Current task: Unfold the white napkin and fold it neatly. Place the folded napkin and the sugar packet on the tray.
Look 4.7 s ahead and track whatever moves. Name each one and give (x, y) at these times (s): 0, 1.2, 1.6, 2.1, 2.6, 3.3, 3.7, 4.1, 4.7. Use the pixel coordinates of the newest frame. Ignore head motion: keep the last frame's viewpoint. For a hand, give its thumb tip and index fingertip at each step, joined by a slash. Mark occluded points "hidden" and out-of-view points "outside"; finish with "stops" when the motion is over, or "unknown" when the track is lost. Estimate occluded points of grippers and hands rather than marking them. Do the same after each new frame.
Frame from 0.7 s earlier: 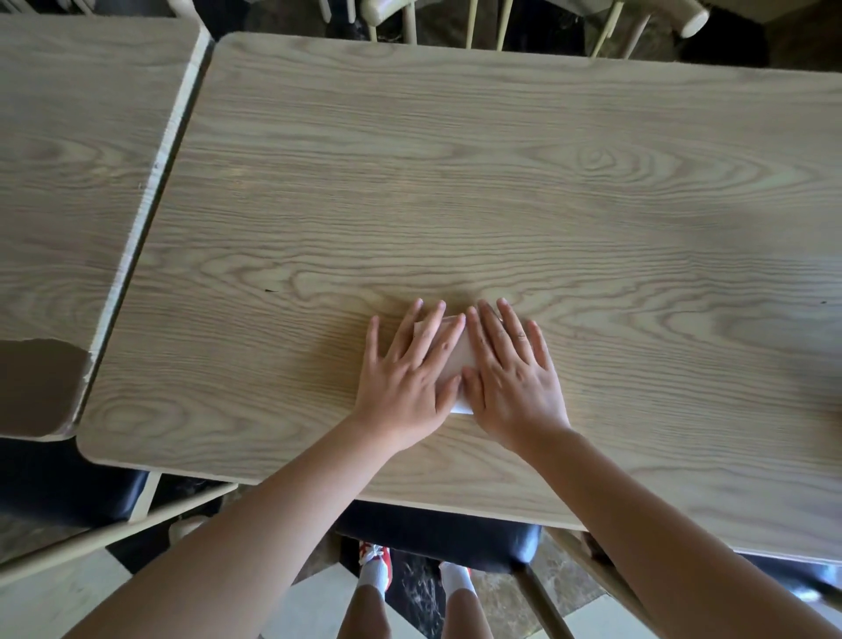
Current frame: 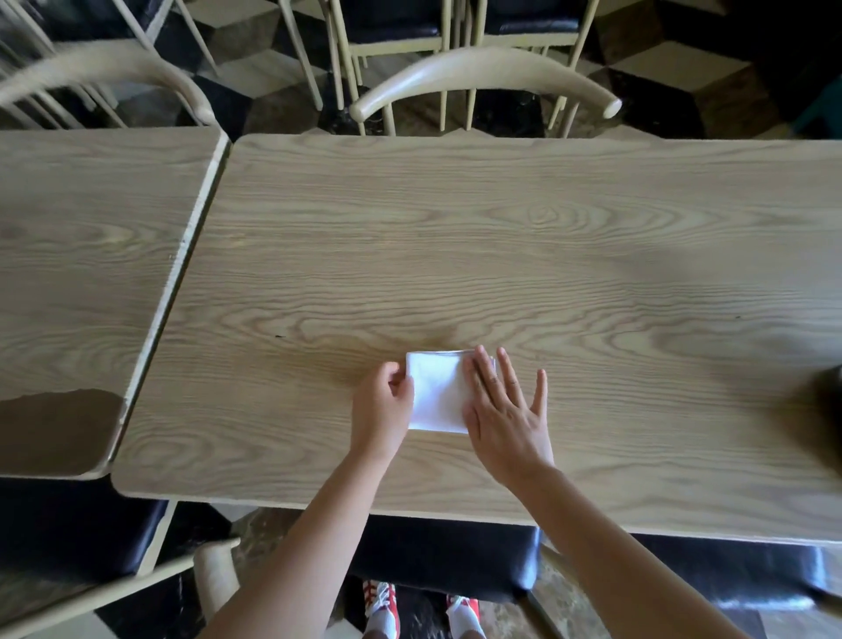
white folded napkin: (445, 391) (721, 439) outside hidden hidden outside outside outside outside
left hand: (408, 380)/(408, 383) (591, 445)/(629, 409) outside unknown
right hand: (474, 405)/(475, 365) outside/(786, 417) unknown

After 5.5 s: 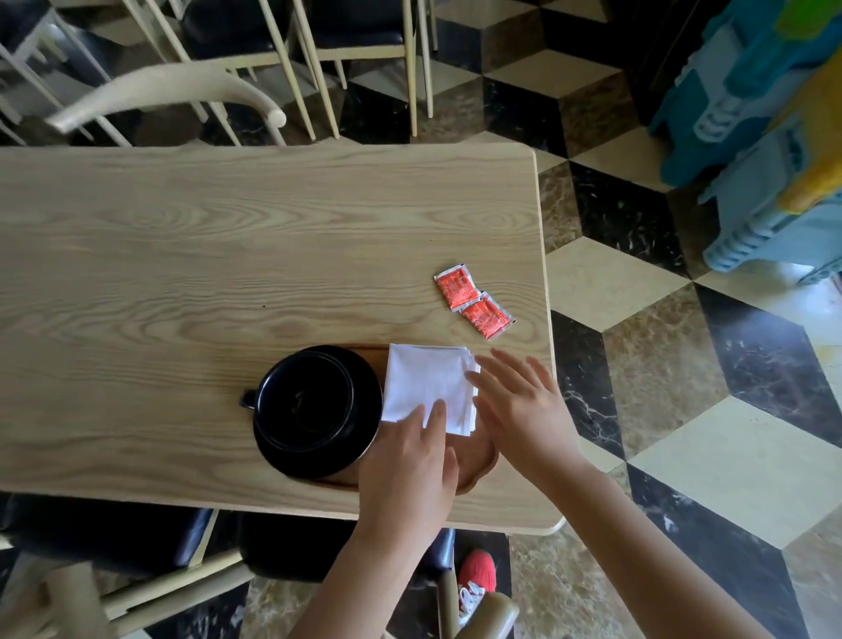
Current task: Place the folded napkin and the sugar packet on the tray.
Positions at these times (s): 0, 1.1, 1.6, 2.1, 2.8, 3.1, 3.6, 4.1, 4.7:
red sugar packet: (457, 287) (453, 289) (440, 279) (414, 261) (432, 357) (412, 375) (427, 463) stops
red sugar packet: (487, 316) (492, 315) (459, 299) (421, 269) (428, 370) (410, 383) (427, 470) stops
left hand: (445, 464)/(439, 421) (446, 293)/(437, 289) (434, 274)/(456, 287) (399, 277)/(411, 266) (414, 330)/(421, 336) (384, 353)/(395, 363) (405, 463)/(418, 463) (402, 461)/(404, 461) (397, 470)/(401, 462)
right hand: (483, 393)/(475, 380) (477, 319)/(503, 300) (468, 296)/(454, 264) (452, 260)/(467, 287) (429, 355)/(441, 376) (445, 366)/(443, 361) (448, 460)/(451, 458) (450, 444)/(452, 450) (448, 460)/(453, 449)

